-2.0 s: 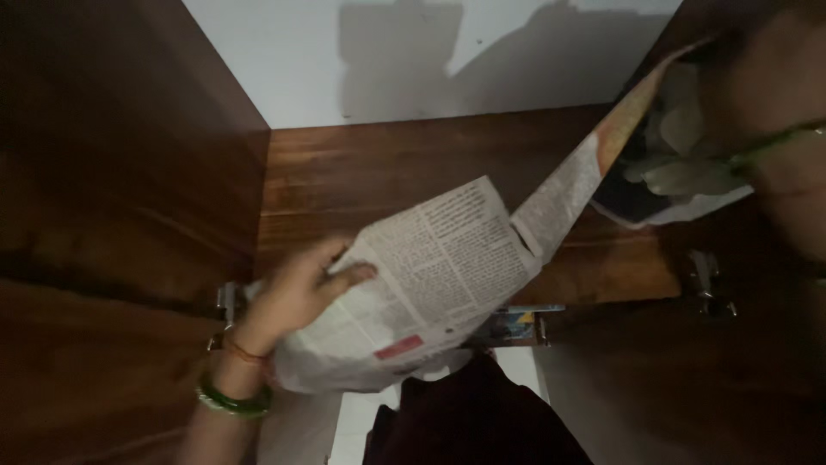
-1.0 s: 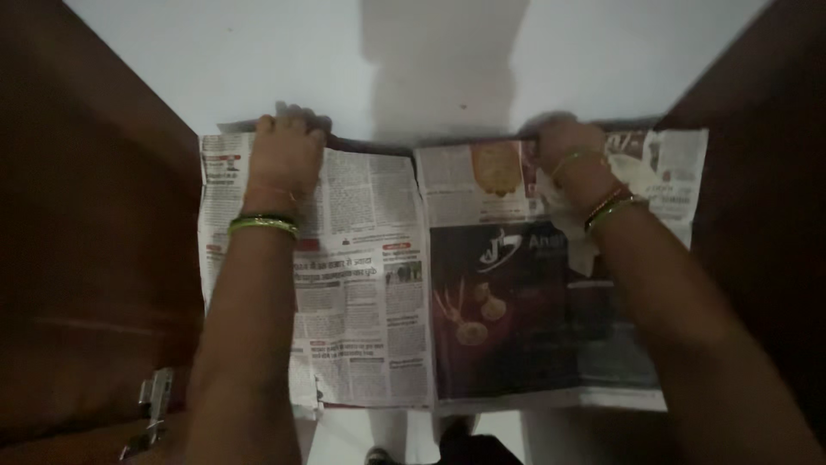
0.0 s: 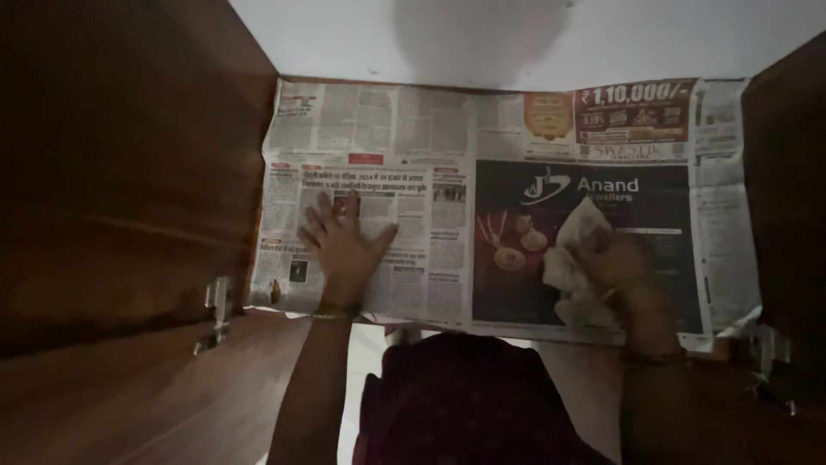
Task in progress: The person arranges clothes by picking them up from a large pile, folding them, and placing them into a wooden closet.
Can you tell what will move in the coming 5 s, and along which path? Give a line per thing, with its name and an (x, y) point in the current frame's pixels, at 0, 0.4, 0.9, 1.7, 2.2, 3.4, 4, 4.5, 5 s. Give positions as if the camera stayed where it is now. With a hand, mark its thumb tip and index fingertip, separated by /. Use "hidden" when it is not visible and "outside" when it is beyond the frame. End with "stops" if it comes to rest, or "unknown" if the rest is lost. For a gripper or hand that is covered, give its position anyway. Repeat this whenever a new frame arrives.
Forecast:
cream cleaning rag: (578, 265) (580, 269) (566, 276) (566, 276) (547, 267) (369, 249) (300, 169) (452, 98) (520, 196)
left hand: (395, 231)/(350, 192) (396, 229)/(346, 192) (368, 277)/(318, 247) (372, 269)/(334, 235) (309, 315)/(297, 314) (351, 275)/(304, 246) (343, 249)/(295, 221) (352, 251)/(296, 216) (391, 235)/(343, 194)
right hand: (569, 252)/(587, 245) (570, 260)/(589, 242) (593, 251)/(645, 233) (636, 254)/(657, 238) (566, 277)/(571, 256) (367, 306)/(347, 260) (310, 200)/(302, 173) (457, 118)/(449, 111) (499, 232)/(513, 209)

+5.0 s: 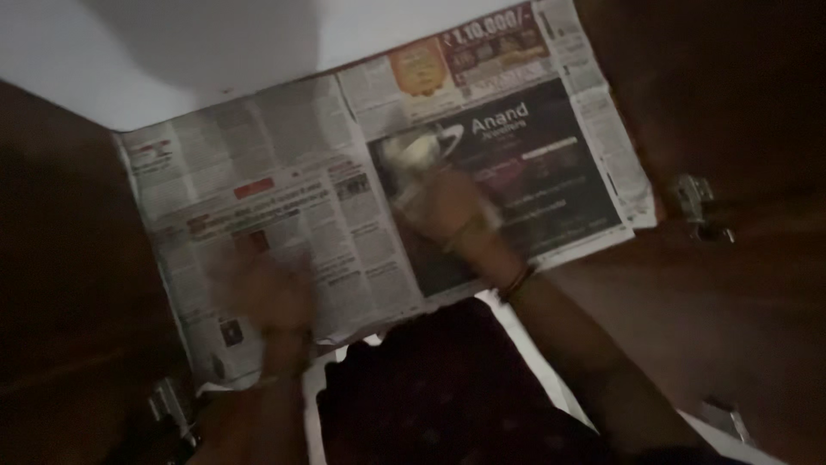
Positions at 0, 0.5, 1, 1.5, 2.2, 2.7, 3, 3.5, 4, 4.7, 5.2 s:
cream cleaning rag: (417, 165) (548, 178) (400, 132) (533, 20) (612, 313) (471, 189) (362, 244) stops
left hand: (307, 256)/(237, 237) (404, 209)/(352, 173) (422, 179)/(383, 144) (438, 174)/(388, 136) (431, 171)/(382, 134) (414, 300)/(371, 266) (401, 306)/(357, 284) (370, 332)/(346, 322) (366, 325)/(365, 308) (431, 320)/(420, 308) (367, 313)/(306, 329)
right hand: (411, 207)/(416, 179) (535, 215)/(537, 181) (420, 174)/(402, 142) (518, 47)/(536, 25) (611, 308)/(611, 289) (470, 213)/(469, 176) (373, 267)/(350, 246) (373, 288)/(353, 261) (376, 273)/(356, 255) (377, 269)/(363, 249) (376, 269)/(362, 251)

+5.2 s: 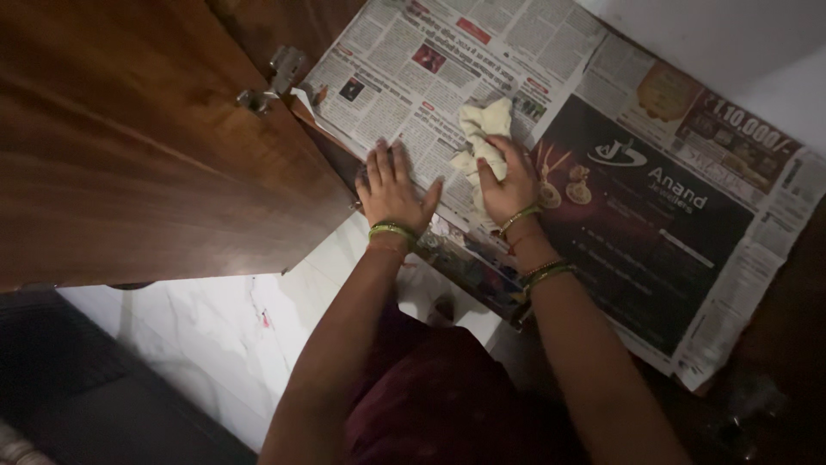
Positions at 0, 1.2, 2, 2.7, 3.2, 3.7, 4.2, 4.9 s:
cream cleaning rag: (483, 142) (478, 140) (397, 172) (422, 288) (250, 313) outside outside outside
left hand: (437, 180)/(392, 141) (399, 129)/(346, 83) (369, 135)/(348, 95) (371, 145)/(344, 110) (253, 299)/(251, 275) (146, 440)/(157, 406) outside outside
right hand: (481, 160)/(490, 137) (478, 168)/(482, 141) (411, 201)/(395, 167) (445, 255)/(418, 261) (287, 366)/(271, 311) outside outside outside

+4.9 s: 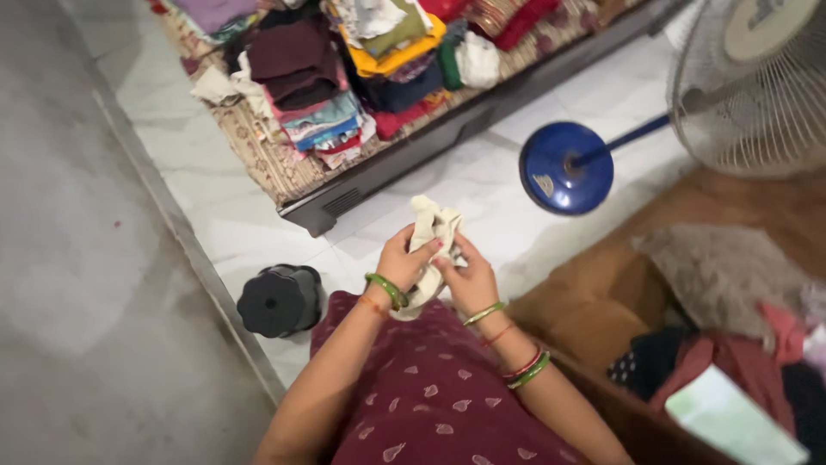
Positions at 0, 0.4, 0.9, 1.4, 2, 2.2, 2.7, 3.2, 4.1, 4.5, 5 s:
cream cleaning rag: (430, 243) (337, 244) (249, 168) (255, 132) stops
white printed baby garment: (370, 15) (370, 15) (370, 15) (370, 15) (370, 15) outside outside outside (386, 21) (387, 24) (385, 28)
left hand: (440, 240)/(440, 226) (338, 236)/(328, 232) (255, 163)/(243, 160) (281, 165)/(270, 164) (363, 13)/outside (391, 19)/outside (407, 36)/(406, 17) (420, 22)/(404, 1) (417, 24)/(404, 7) (419, 46)/(406, 26) (417, 67)/(411, 53)
right hand: (438, 261)/(448, 231) (387, 268)/(383, 236) (328, 173)/(329, 151) (370, 150)/(374, 139) outside (394, 2)/outside outside outside (416, 5)/(401, 0) outside outside

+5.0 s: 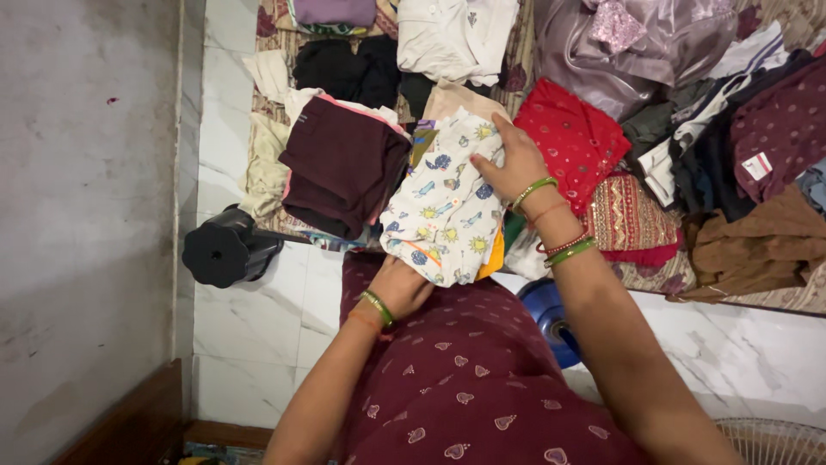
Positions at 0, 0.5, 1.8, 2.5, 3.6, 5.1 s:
white printed baby garment: (448, 200) (443, 241) (571, 273) (698, 207) outside hidden
stack of folded T-shirts with olive top: (492, 256) (492, 256) (492, 256) (492, 256) (492, 256) (463, 188)
left hand: (432, 285)/(440, 265) (419, 305)/(373, 232) (548, 316)/(558, 241) (695, 237)/(686, 191) outside (422, 229)/(393, 202)
right hand: (475, 159)/(497, 115) (465, 258)/(468, 226) (627, 291)/(615, 257) (777, 232)/(730, 207) outside (430, 230)/(457, 178)

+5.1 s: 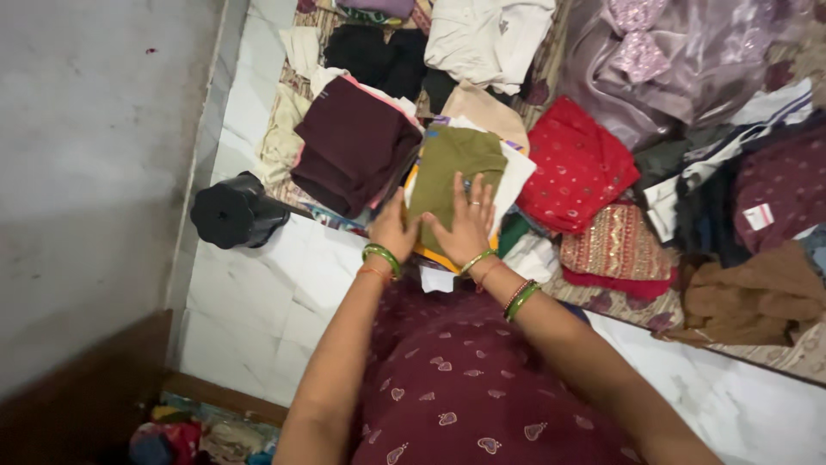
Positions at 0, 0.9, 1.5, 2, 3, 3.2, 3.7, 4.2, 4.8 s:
stack of folded T-shirts with olive top: (462, 181) (478, 194) (475, 199) (473, 192) (506, 205) (492, 218) (308, 210) (308, 218) (354, 228)
folded plaid shirt: hidden (424, 173) (424, 173) (424, 173) (424, 173) (424, 173) (424, 173) (453, 195) (456, 191)
left hand: (420, 218)/(396, 187) (435, 251)/(441, 211) (420, 216)/(413, 184) (417, 226)/(414, 213) (459, 232)/(469, 207) (447, 215)/(463, 186) (299, 190)/(337, 168) (301, 190)/(337, 170) (326, 197)/(358, 183)
right hand: (427, 219)/(461, 174) (437, 209)/(499, 187) (462, 207)/(499, 181) (423, 213)/(491, 177) (499, 215)/(525, 167) (481, 245)/(525, 201) (453, 218)/(453, 208) (489, 203)/(507, 196) (477, 202)/(492, 197)

